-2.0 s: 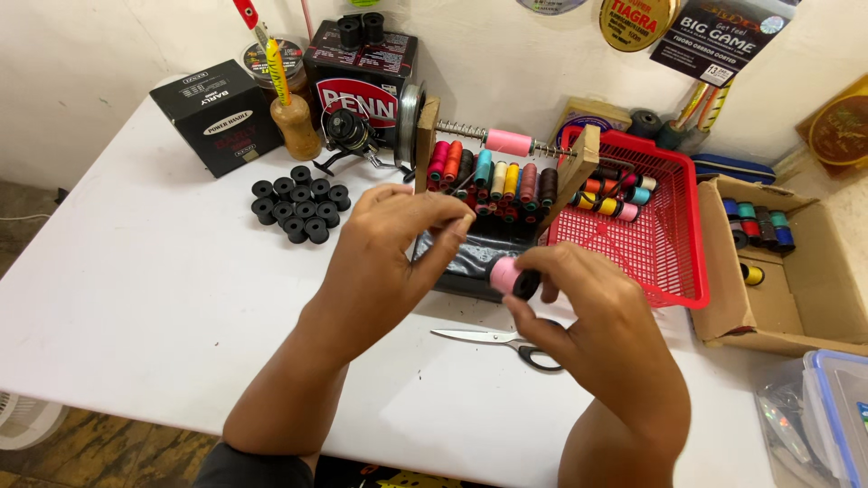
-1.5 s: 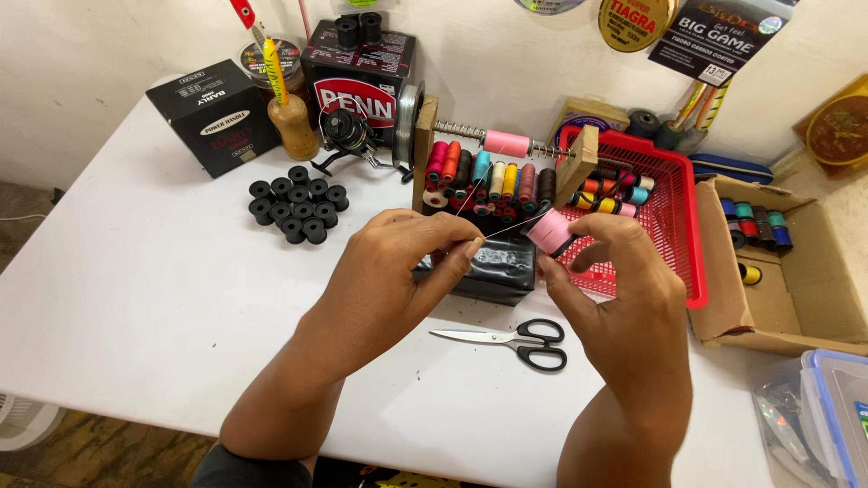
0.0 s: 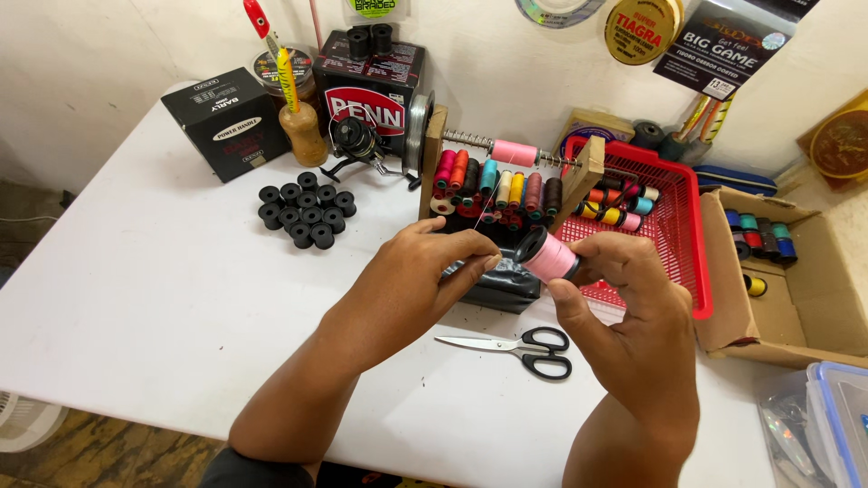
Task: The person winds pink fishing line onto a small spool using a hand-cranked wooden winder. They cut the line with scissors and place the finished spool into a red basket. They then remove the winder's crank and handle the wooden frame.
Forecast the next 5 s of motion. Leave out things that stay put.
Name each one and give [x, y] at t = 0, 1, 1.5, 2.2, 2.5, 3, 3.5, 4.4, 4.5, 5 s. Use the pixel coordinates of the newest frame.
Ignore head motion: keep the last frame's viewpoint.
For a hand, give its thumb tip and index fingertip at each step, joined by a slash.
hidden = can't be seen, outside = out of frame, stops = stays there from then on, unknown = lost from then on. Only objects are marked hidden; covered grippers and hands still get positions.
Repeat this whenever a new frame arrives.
small black spool of pink line: [548, 256] [514, 282] [548, 243] [548, 255] [533, 305] [523, 281] [513, 281] [559, 238] stops
left hand: [495, 267]/[498, 265] [479, 233]/[481, 233] [489, 275]/[487, 276] [498, 258]/[499, 261] [495, 239]/[502, 238] [473, 233]/[482, 233] [471, 237]/[473, 237] [483, 273]/[486, 272] [483, 272]/[484, 274] [487, 266]/[487, 266]
right hand: [554, 288]/[584, 256] [518, 312]/[528, 289] [547, 281]/[576, 246] [555, 290]/[583, 254] [549, 340]/[557, 297] [526, 314]/[538, 287] [527, 314]/[516, 292] [555, 276]/[588, 250] [558, 276]/[590, 251] [571, 272]/[601, 247]

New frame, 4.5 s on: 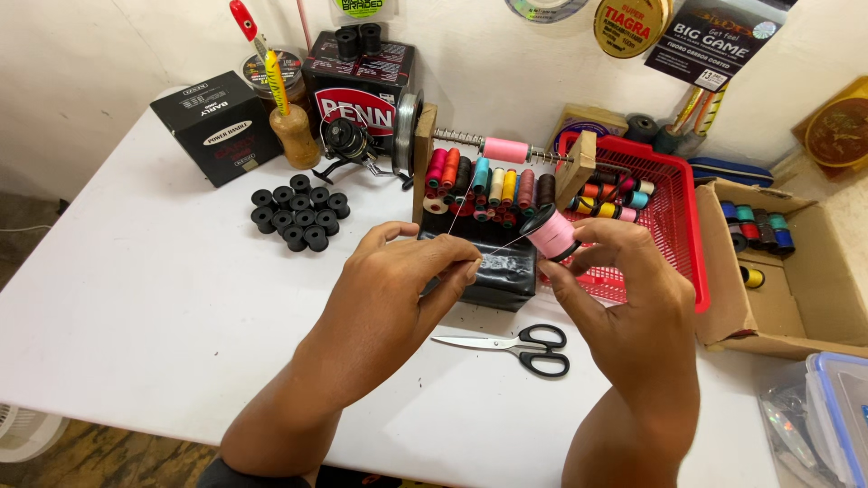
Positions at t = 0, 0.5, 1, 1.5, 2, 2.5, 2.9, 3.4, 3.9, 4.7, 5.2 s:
small black spool of pink line: [551, 235] [555, 235] [538, 260] [498, 314] [516, 268] [537, 254] [538, 243] [539, 242] [522, 302] [519, 251] [532, 230]
left hand: [471, 271]/[472, 274] [475, 265]/[476, 265] [480, 260]/[481, 262] [468, 236]/[471, 230] [453, 253]/[462, 261] [467, 283]/[468, 284] [474, 284]/[475, 280] [480, 260]/[487, 262] [482, 256]/[488, 251] [453, 257]/[459, 256] [477, 291]/[466, 290]
right hand: [548, 274]/[579, 248] [561, 269]/[591, 243] [555, 291]/[572, 256] [512, 343]/[513, 321] [521, 304]/[530, 281] [540, 293]/[562, 263] [542, 283]/[568, 254] [562, 271]/[569, 244] [550, 322]/[542, 288] [523, 292]/[536, 260] [534, 270]/[555, 240]

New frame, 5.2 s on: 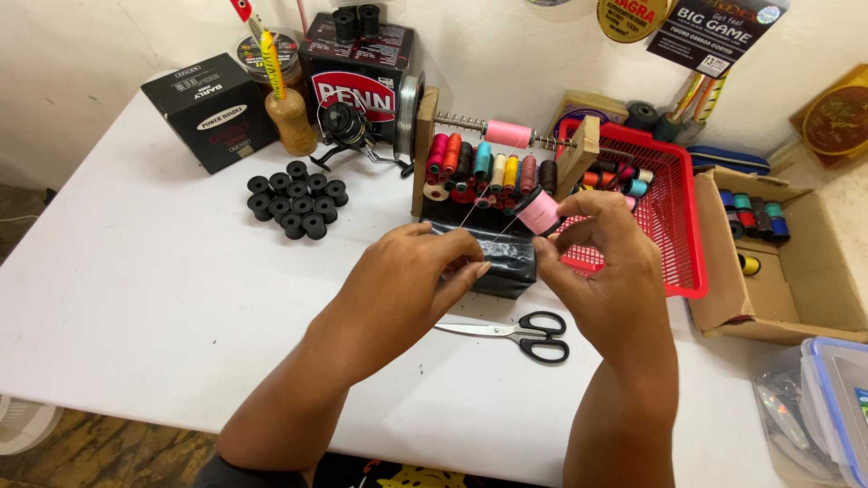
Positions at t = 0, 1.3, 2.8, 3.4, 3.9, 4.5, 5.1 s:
small black spool of pink line: [538, 213] [520, 264] [490, 275] [487, 285] [475, 288] [477, 289] [476, 296]
left hand: [483, 274]/[471, 274] [470, 294]/[476, 310] [448, 304]/[479, 282] [454, 306]/[478, 277] [448, 294]/[472, 273] [451, 287]/[466, 285] [465, 286]/[473, 294]
right hand: [540, 253]/[562, 222] [525, 291]/[537, 273] [499, 283]/[499, 271] [490, 303]/[495, 268] [491, 304]/[496, 295] [490, 299]/[502, 306] [486, 314]/[494, 327]

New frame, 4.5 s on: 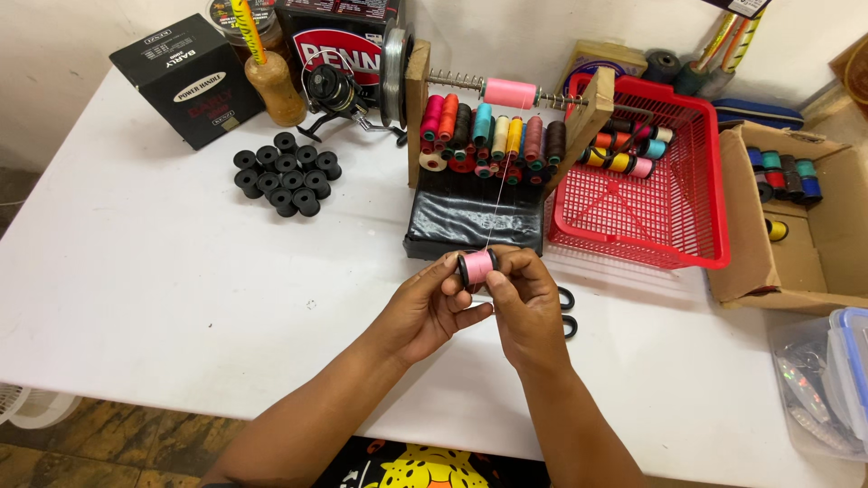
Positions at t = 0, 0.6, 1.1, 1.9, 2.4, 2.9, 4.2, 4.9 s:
small black spool of pink line: [477, 267] [475, 275] [484, 313] [487, 317] [488, 305] [485, 298] [466, 318] [450, 340]
black-handled scissors: [563, 309] [563, 309] [563, 309] [563, 309] [563, 309] [563, 309] [563, 309] [506, 290]
left hand: [450, 265]/[466, 263] [464, 264]/[472, 273] [474, 277]/[484, 276] [507, 256]/[516, 273] [513, 237]/[522, 257] [508, 228]/[518, 247] [453, 341]/[459, 290] [448, 357]/[455, 345]
right hand: [491, 279]/[504, 286] [487, 296]/[495, 309] [493, 333]/[500, 343] [499, 333]/[502, 335] [511, 314]/[500, 297] [507, 303]/[492, 292] [489, 316]/[476, 317] [550, 336]/[530, 306]

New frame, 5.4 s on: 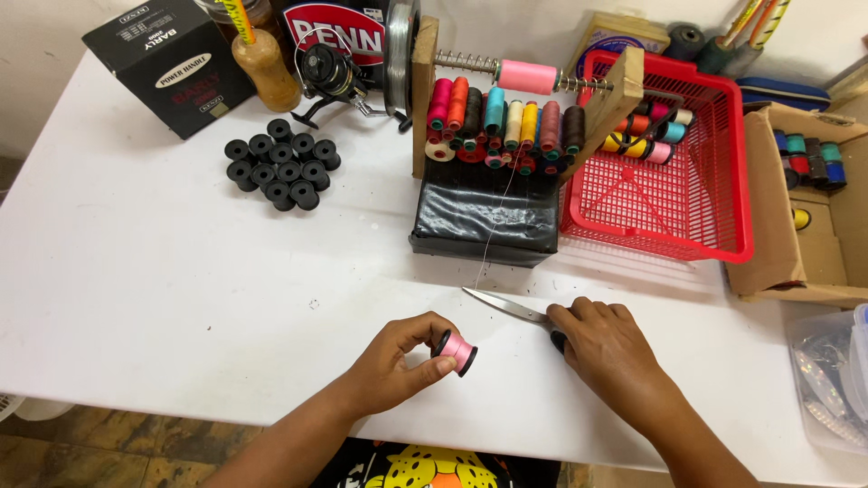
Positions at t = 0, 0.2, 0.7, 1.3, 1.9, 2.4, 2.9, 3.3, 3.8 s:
small black spool of pink line: [454, 352] [448, 355] [433, 333] [432, 314] [445, 334] [438, 345] [444, 341] [459, 335] [457, 328]
black-handled scissors: [541, 319] [540, 324] [582, 335] [525, 363] [502, 334] [495, 320] [482, 292] [476, 304] [474, 303]
left hand: [455, 366]/[455, 364] [448, 369]/[450, 362] [436, 358]/[436, 325] [436, 336]/[434, 314] [448, 357]/[450, 326] [442, 373]/[446, 338] [450, 367]/[452, 331] [463, 359]/[465, 325] [465, 352]/[463, 322]
right hand: [580, 347]/[556, 327] [584, 355]/[559, 333] [593, 378]/[586, 338] [579, 429]/[518, 374] [535, 388]/[490, 341] [503, 366]/[490, 332] [508, 326]/[487, 287] [508, 328]/[482, 304] [477, 352]/[458, 330]

